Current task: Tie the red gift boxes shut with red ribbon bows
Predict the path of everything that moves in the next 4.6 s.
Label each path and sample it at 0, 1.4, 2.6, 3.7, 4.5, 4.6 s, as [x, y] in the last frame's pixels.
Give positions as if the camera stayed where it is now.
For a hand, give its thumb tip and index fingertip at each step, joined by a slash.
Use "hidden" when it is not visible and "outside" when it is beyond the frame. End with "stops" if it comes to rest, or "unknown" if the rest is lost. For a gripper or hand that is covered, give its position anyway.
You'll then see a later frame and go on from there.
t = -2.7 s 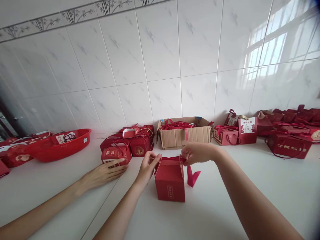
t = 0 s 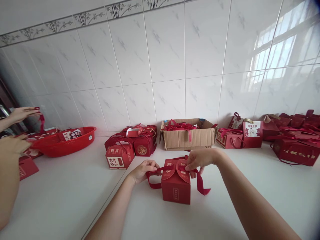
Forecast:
red gift box with rounded flaps: [176, 181] [179, 179] [180, 176] [178, 175] [179, 178] [182, 179]
red satin ribbon: [179, 167] [177, 160] [188, 146] [190, 134] [193, 135] [194, 134]
left hand: [157, 169]/[150, 171] [144, 158]/[139, 169] [164, 121]/[169, 121] [171, 126]/[168, 108] [169, 124]/[168, 106] [169, 124]/[166, 106]
right hand: [186, 170]/[191, 178] [204, 162]/[203, 163] [194, 123]/[186, 125] [196, 124]/[194, 118] [199, 120]/[200, 111] [199, 120]/[200, 108]

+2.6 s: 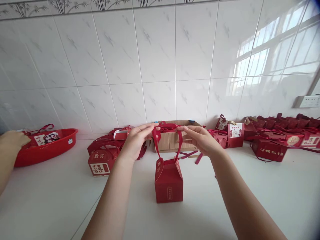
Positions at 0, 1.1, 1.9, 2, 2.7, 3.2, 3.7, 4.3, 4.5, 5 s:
red gift box with rounded flaps: [169, 182] [165, 182] [166, 185] [169, 185] [172, 187] [173, 187] [174, 186] stops
red satin ribbon: [178, 151] [179, 139] [183, 140] [183, 139] [171, 124] [170, 129] [174, 133] [172, 139] [170, 143] [171, 142]
left hand: [154, 125]/[159, 125] [160, 131]/[158, 112] [158, 129]/[157, 111] [158, 129]/[156, 110] [166, 130]/[164, 122] [172, 130]/[163, 118] [172, 133]/[171, 132] [169, 136]/[174, 142] [167, 136]/[171, 141] [171, 134]/[165, 150]
right hand: [184, 127]/[176, 129] [185, 129]/[183, 123] [188, 125]/[189, 116] [188, 125]/[189, 113] [180, 129]/[177, 119] [172, 133]/[169, 129] [176, 132]/[172, 129] [187, 142]/[178, 146] [184, 142]/[177, 150] [183, 142]/[175, 148]

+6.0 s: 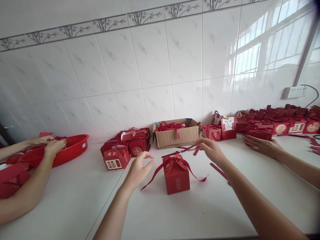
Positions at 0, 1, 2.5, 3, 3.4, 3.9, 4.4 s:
red gift box with rounded flaps: [177, 175] [176, 176] [182, 180] [179, 181] [177, 179] [176, 179] [174, 183]
red satin ribbon: [174, 159] [175, 165] [176, 156] [179, 158] [175, 162] [172, 165] [171, 166]
left hand: [153, 161]/[152, 161] [166, 164]/[158, 171] [175, 163]/[179, 162] [177, 160]/[182, 160] [168, 162]/[170, 163] [166, 169]/[164, 174] [166, 162]/[164, 171]
right hand: [199, 146]/[195, 147] [183, 160]/[195, 164] [179, 160]/[181, 161] [181, 164]/[184, 164] [183, 165]/[184, 165] [183, 161]/[181, 162] [178, 165]/[181, 168]

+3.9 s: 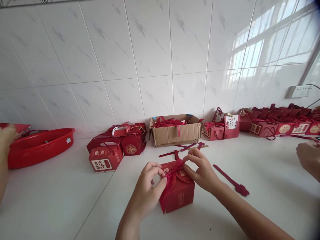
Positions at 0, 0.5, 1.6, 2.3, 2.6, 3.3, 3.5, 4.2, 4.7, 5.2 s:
red gift box with rounded flaps: [178, 189] [176, 195] [175, 195] [183, 197] [182, 194] [181, 192] [181, 192] [232, 150] [254, 148] [254, 148]
red satin ribbon: [173, 171] [171, 172] [170, 174] [172, 176] [174, 170] [177, 174] [177, 174] [233, 139] [252, 139] [252, 139]
left hand: [165, 176]/[164, 182] [165, 167]/[163, 178] [166, 168]/[165, 171] [164, 166]/[160, 168] [168, 170]/[164, 182] [166, 174]/[157, 198] [160, 171]/[153, 198] [154, 174]/[153, 186] [148, 172]/[142, 176] [110, 159]/[87, 159]
right hand: [186, 165]/[183, 166] [181, 170]/[184, 174] [179, 175]/[191, 179] [178, 173]/[183, 178] [178, 169]/[184, 175] [181, 165]/[183, 169] [199, 150]/[191, 150] [224, 145]/[248, 140] [204, 167]/[203, 159] [205, 168]/[204, 160]

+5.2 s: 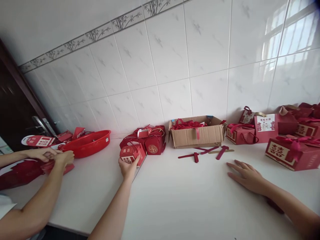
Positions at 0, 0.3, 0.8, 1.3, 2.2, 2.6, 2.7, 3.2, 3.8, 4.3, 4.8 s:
red gift box with cord handle: [133, 155] [145, 150] [161, 157] [165, 158] [179, 171] [180, 176] [178, 175] [175, 175] [177, 176] stops
long red satin ribbon: hidden hidden hidden [195, 129] [227, 138] [269, 149] [253, 151] [205, 183] stops
left hand: [137, 154]/[122, 153] [148, 155]/[132, 148] [161, 163]/[152, 150] [161, 163]/[155, 150] [168, 184]/[166, 160] [176, 167]/[171, 160] [174, 167]/[173, 162] [166, 170]/[177, 161] [175, 166]/[178, 159] [177, 164]/[179, 159] [178, 164]/[179, 158]
right hand: [229, 172]/[227, 164] [229, 173]/[227, 164] [223, 167]/[220, 159] [193, 136]/[190, 135] unknown

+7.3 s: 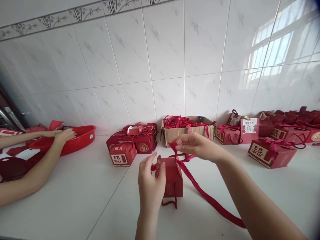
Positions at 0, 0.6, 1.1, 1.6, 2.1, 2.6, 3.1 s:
red gift box with cord handle: [170, 178] [174, 179] [176, 180] [176, 181] [178, 180] stops
long red satin ribbon: [198, 188] [196, 183] [197, 183] [196, 184] [196, 181] [196, 183] [200, 183]
left hand: [163, 162]/[157, 155] [158, 162]/[156, 159] [158, 163]/[157, 158] [159, 163]/[158, 158] [161, 161]/[158, 156] [147, 160]/[134, 152] [164, 163]/[165, 168]
right hand: [176, 148]/[178, 153] [167, 146]/[173, 155] [164, 156]/[165, 164] [163, 159]/[168, 168] [163, 157]/[165, 164] [190, 167]/[193, 167] [191, 165]/[192, 166]

